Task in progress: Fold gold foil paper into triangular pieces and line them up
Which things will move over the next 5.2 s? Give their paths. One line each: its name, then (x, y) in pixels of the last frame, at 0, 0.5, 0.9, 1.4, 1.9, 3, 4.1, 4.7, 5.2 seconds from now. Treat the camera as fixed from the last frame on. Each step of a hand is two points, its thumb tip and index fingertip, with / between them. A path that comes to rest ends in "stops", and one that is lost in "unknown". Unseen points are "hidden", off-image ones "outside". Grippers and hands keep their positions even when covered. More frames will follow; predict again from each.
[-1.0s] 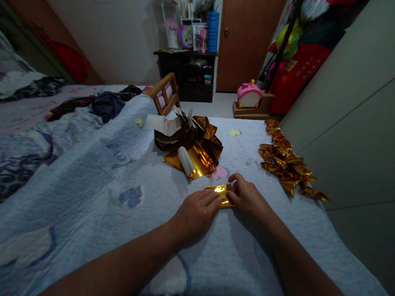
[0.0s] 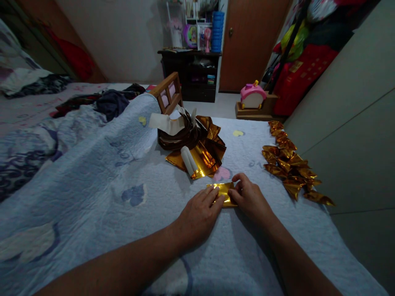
right hand: (232, 191)/(231, 184) (233, 191)/(232, 184) (234, 192)/(233, 185) (234, 194)/(234, 186) (233, 193)/(231, 199) (232, 186)/(232, 192) (234, 190)/(232, 186) (233, 188)/(228, 186) (232, 189)/(229, 189)

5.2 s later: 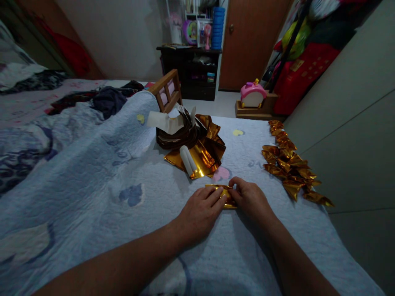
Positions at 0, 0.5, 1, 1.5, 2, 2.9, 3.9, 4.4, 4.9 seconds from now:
small folded gold foil sheet: (226, 197) (226, 196) (226, 197) (225, 196) (222, 201) (220, 203) (221, 203) (221, 203) (223, 200)
left hand: (221, 208)/(228, 197) (220, 208)/(228, 197) (220, 207)/(227, 197) (221, 203)/(224, 198) (215, 196)/(222, 186) (220, 192)/(218, 197) (220, 194)/(218, 195) (218, 194)/(215, 196) (216, 193)/(214, 194)
right hand: (232, 189)/(228, 189) (230, 187)/(225, 185) (229, 188)/(226, 187) (230, 188)/(227, 187) (232, 191)/(229, 193) (221, 197)/(221, 192) (222, 193)/(224, 197) (222, 193)/(226, 197) (224, 190)/(229, 196)

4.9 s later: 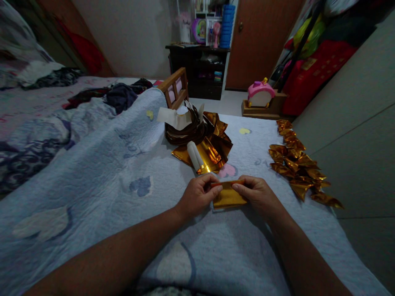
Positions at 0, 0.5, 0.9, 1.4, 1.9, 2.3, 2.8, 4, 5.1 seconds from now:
small folded gold foil sheet: (229, 195) (228, 195) (228, 194) (225, 194) (223, 193) (225, 194) (223, 194) (228, 194) (223, 185)
left hand: (223, 188)/(220, 189) (220, 184)/(218, 189) (219, 183)/(218, 190) (217, 184)/(217, 190) (217, 185)/(219, 182) (222, 191)/(222, 195) (225, 203)/(223, 193) (223, 211)/(222, 194) (225, 194)/(224, 194)
right hand: (231, 185)/(236, 192) (232, 184)/(238, 192) (232, 185)/(236, 192) (234, 185)/(233, 188) (235, 184)/(233, 180) (232, 185)/(228, 190) (225, 196)/(227, 191) (243, 201)/(239, 184) (224, 194)/(222, 196)

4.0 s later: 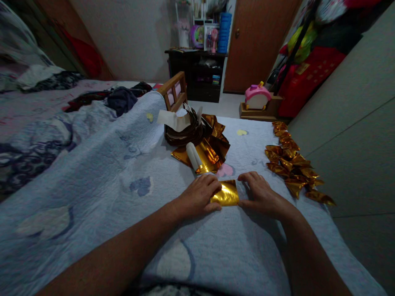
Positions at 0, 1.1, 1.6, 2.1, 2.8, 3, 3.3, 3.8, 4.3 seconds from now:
small folded gold foil sheet: (225, 193) (221, 184) stops
left hand: (221, 209)/(220, 193) (223, 193)/(221, 193) (219, 189)/(222, 189) (215, 182)/(220, 181) (220, 189)/(222, 190) (219, 192)/(219, 193) (218, 191)/(219, 194) (217, 189)/(217, 191) (216, 187)/(215, 190)
right hand: (240, 200)/(237, 183) (221, 193)/(219, 195) (233, 186)/(231, 189) (244, 178)/(240, 181) (228, 189)/(226, 193) (228, 192)/(225, 196) (229, 190)/(226, 195) (230, 187)/(229, 192) (230, 187)/(230, 191)

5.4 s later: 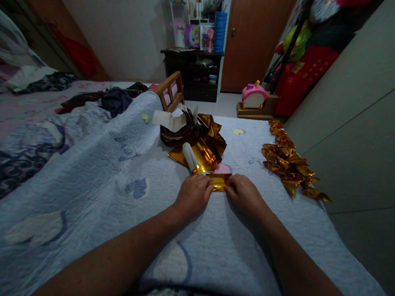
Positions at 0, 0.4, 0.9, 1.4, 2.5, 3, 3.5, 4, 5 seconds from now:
left hand: (212, 186)/(209, 189) (211, 186)/(209, 189) (211, 186)/(209, 189) (212, 186)/(209, 189) (217, 193)/(215, 194) (216, 195)/(217, 194) (215, 195)/(215, 197) (212, 188)/(213, 191) (210, 187)/(213, 186)
right hand: (228, 186)/(227, 190) (228, 186)/(227, 190) (227, 186)/(227, 190) (228, 186)/(227, 190) (230, 186)/(230, 183) (233, 181)/(234, 183) (223, 185)/(219, 189) (218, 185)/(218, 186) (230, 187)/(225, 168)

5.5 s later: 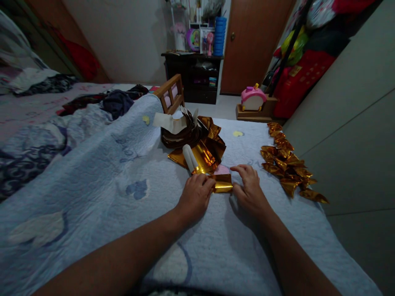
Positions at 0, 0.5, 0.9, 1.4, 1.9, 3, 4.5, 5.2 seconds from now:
left hand: (210, 188)/(215, 186) (218, 196)/(218, 195) (208, 201)/(210, 198) (202, 196)/(206, 199) (220, 197)/(220, 195) (216, 189)/(220, 189) (219, 185)/(216, 182) (206, 192)/(214, 172)
right hand: (236, 184)/(229, 170) (223, 187)/(220, 186) (225, 188)/(221, 186) (225, 193)/(221, 187) (225, 189)/(224, 192) (225, 189)/(223, 192) (232, 186)/(227, 186) (227, 194)/(219, 193)

